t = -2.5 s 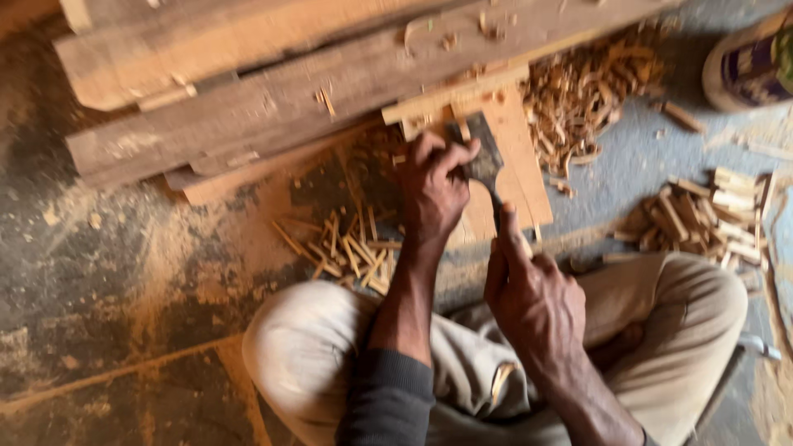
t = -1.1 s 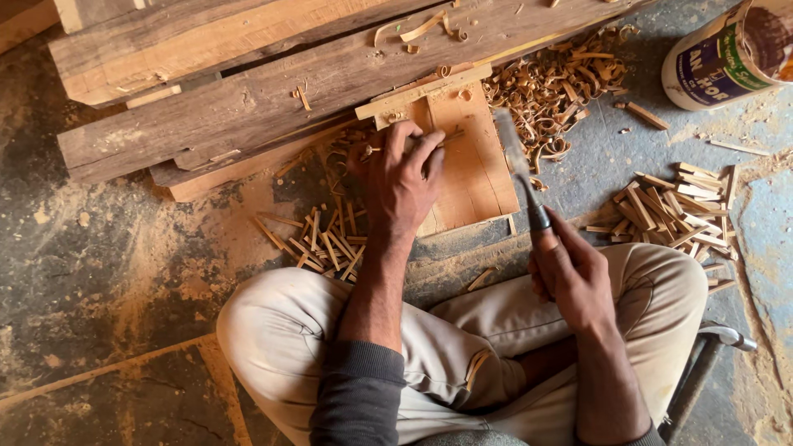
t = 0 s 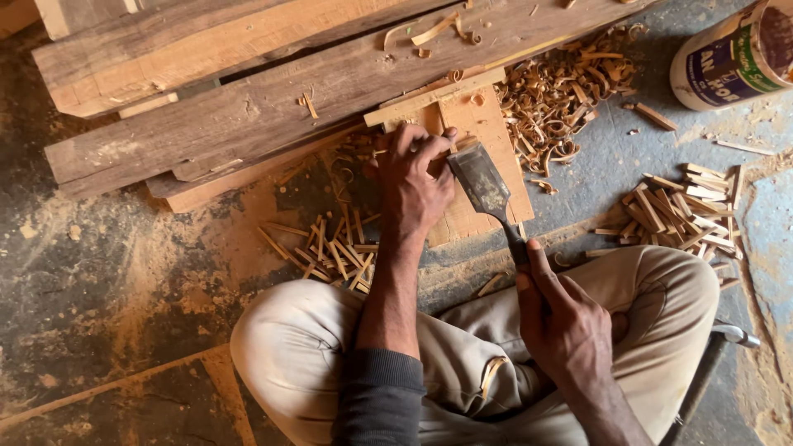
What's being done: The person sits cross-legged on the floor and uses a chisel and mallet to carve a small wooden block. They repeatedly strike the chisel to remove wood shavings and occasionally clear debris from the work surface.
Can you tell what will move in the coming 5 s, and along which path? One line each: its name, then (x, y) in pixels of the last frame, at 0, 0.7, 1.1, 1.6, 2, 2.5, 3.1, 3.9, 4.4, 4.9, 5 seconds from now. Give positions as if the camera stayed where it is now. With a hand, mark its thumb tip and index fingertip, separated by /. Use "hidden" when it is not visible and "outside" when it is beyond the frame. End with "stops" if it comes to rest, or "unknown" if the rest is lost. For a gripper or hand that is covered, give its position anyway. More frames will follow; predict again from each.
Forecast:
wide chisel with wooden handle: (512, 235) (501, 230) (495, 223) (488, 212) (484, 197) (480, 183) (480, 185) (544, 186) (540, 213) (511, 229) (510, 227)
left hand: (452, 159)/(447, 143) (442, 162)/(443, 174) (449, 164)/(438, 175) (450, 157)/(439, 139) (446, 161)/(434, 145) (457, 148)/(435, 142) (454, 150)/(451, 139) (454, 144)/(433, 161) (462, 156)/(443, 126) (436, 173)/(441, 128) (438, 170)/(440, 126)
right hand: (520, 280)/(533, 236) (502, 280)/(521, 238) (496, 266)/(512, 226) (488, 252)/(504, 211) (484, 234)/(498, 199) (480, 220)/(496, 185) (477, 218)/(493, 189) (572, 221)/(543, 189) (554, 255)/(569, 217) (526, 273)/(534, 233) (526, 273)/(533, 232)

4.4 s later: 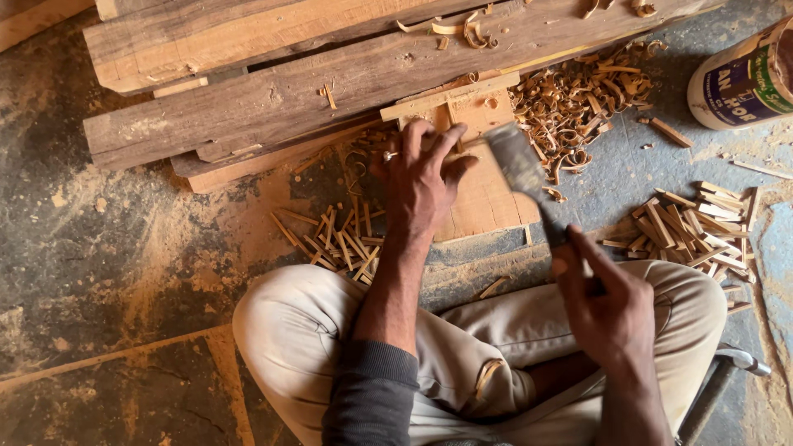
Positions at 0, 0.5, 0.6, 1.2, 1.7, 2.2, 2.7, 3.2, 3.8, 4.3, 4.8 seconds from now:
wide chisel with wooden handle: (549, 221) (518, 233) (517, 231) (502, 227) (500, 226) (505, 236) (501, 217) (512, 194) (538, 186) (592, 176) (787, 224)
thin wooden peg: (450, 119) (452, 121) (452, 119) (455, 127) (454, 125) (456, 130) (457, 127) (435, 176) (407, 238) stops
left hand: (475, 161)/(459, 130) (449, 176)/(456, 132) (451, 173)/(455, 129) (469, 157)/(458, 168) (466, 168)/(454, 147) (467, 167)/(460, 158) (475, 163)/(463, 174) (469, 152)/(452, 135) (370, 194)/(345, 158) (460, 101)/(461, 96) (598, 225)/(611, 214)
right hand: (560, 263)/(578, 227) (530, 278)/(541, 239) (530, 278)/(540, 238) (503, 270)/(520, 228) (501, 266)/(516, 224) (507, 281)/(523, 238) (500, 256)/(517, 217) (530, 218)/(524, 207) (578, 212)/(538, 191) (638, 216)/(577, 175) outside/(747, 220)

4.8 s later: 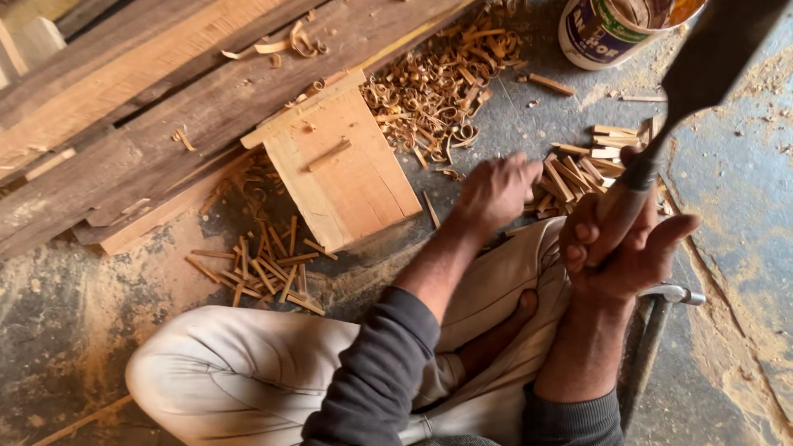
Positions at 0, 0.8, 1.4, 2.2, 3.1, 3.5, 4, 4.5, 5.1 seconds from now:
wide chisel with wooden handle: (649, 155) (597, 137) (569, 136) (539, 144) (529, 141) (521, 148) (428, 219) (414, 219) (408, 219)
thin wooden peg: hidden (355, 170) (351, 137) hidden (338, 143) (340, 121) (344, 120) (352, 121) (351, 122)
left hand: (522, 187)/(532, 173) (328, 169)/(344, 167) (301, 135)/(319, 121) (360, 157)/(352, 141) (367, 164)/(339, 144) (361, 148)/(357, 137) (362, 170)/(344, 129) (371, 168)/(350, 129) (362, 158)/(360, 149)
right hand: (702, 222)/(618, 158) (665, 202)/(580, 157) (632, 194)/(561, 159) (605, 188)/(538, 147) (574, 184)/(533, 149) (561, 182)/(520, 155) (452, 261)/(455, 221) (434, 263)/(436, 222) (425, 265)/(425, 224)

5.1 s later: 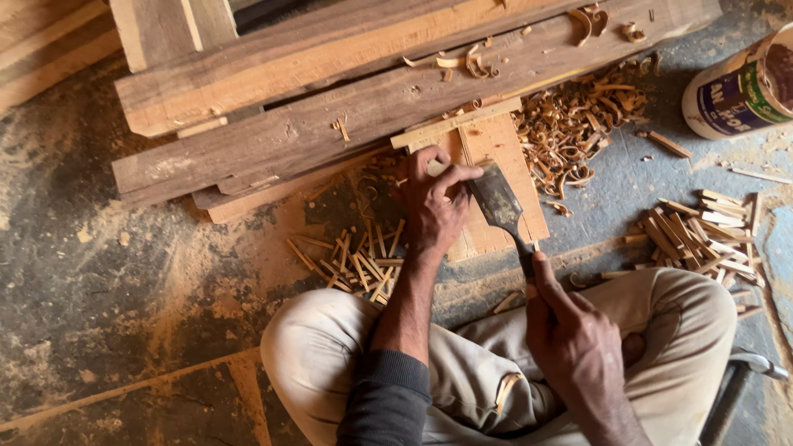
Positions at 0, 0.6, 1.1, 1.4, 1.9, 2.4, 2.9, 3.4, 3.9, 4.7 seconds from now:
wide chisel with wooden handle: (520, 245) (503, 220) (508, 244) (500, 210) (505, 229) (495, 206) (566, 206) (560, 205) (561, 206) (525, 250)
left hand: (466, 179)/(473, 171) (464, 182)/(468, 173) (470, 179)/(468, 181) (474, 178)/(468, 182) (465, 188)/(477, 173) (474, 182)/(475, 167) (477, 172)/(461, 178) (471, 171)/(461, 165) (471, 173)/(456, 168) (478, 187)/(469, 155)
right hand: (532, 293)/(537, 253) (506, 258)/(517, 220) (510, 286)/(524, 245) (502, 253)/(511, 215) (506, 272)/(519, 231) (497, 239)/(509, 204) (582, 227)/(567, 203) (577, 236)/(571, 209) (574, 239)/(571, 210) (536, 293)/(545, 257)

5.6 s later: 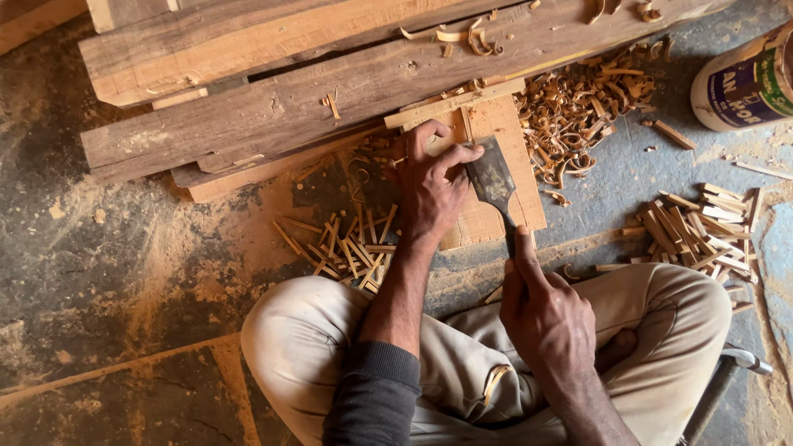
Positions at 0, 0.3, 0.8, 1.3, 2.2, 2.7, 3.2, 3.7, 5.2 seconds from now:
wide chisel with wooden handle: (509, 224) (505, 215) (512, 196) (567, 232) (520, 236) (497, 211) (492, 191) (574, 221) (501, 218)
left hand: (465, 166)/(471, 156) (472, 163)/(475, 155) (475, 159)/(467, 144) (479, 159)/(461, 162) (458, 180)/(469, 139) (469, 168)/(473, 153) (470, 165)/(454, 127) (479, 157)/(458, 166) (459, 167)/(469, 150)
right hand: (511, 269)/(524, 227) (505, 255)/(517, 215) (529, 231)/(525, 205) (579, 271)/(583, 239) (530, 279)/(539, 242) (496, 252)/(510, 214) (498, 221)/(507, 192) (595, 250)/(571, 228) (501, 252)/(515, 219)

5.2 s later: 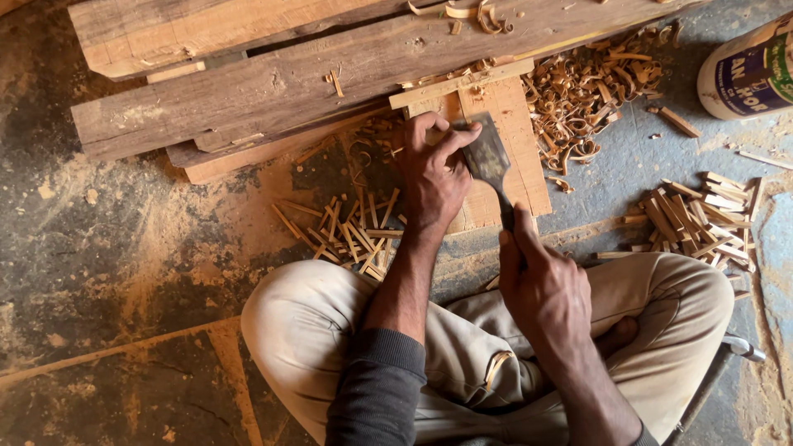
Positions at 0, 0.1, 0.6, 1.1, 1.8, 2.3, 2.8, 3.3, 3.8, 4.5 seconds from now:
wide chisel with wooden handle: (504, 203) (499, 191) (552, 174) (580, 174) outside outside outside (782, 192) (764, 182) (756, 176)
thin wooden peg: hidden hidden hidden hidden hidden hidden hidden (477, 120) (450, 111) (451, 129)
left hand: (462, 151)/(473, 133) (459, 154)/(473, 131) (472, 134)/(451, 101) (362, 171)/(347, 145) (604, 184)/(617, 172) (603, 216)/(616, 206) (644, 205)/(649, 211) (487, 163)/(484, 129) (459, 152)/(461, 129) (432, 114)/(435, 77)
right hand: (504, 236)/(518, 204) (499, 225)/(513, 194) (577, 192)/(545, 206) (625, 199)/(567, 186) outside/(771, 208) outside/(778, 221) outside/(775, 219) outside/(743, 201) outside/(725, 201) (785, 242)/(720, 203)

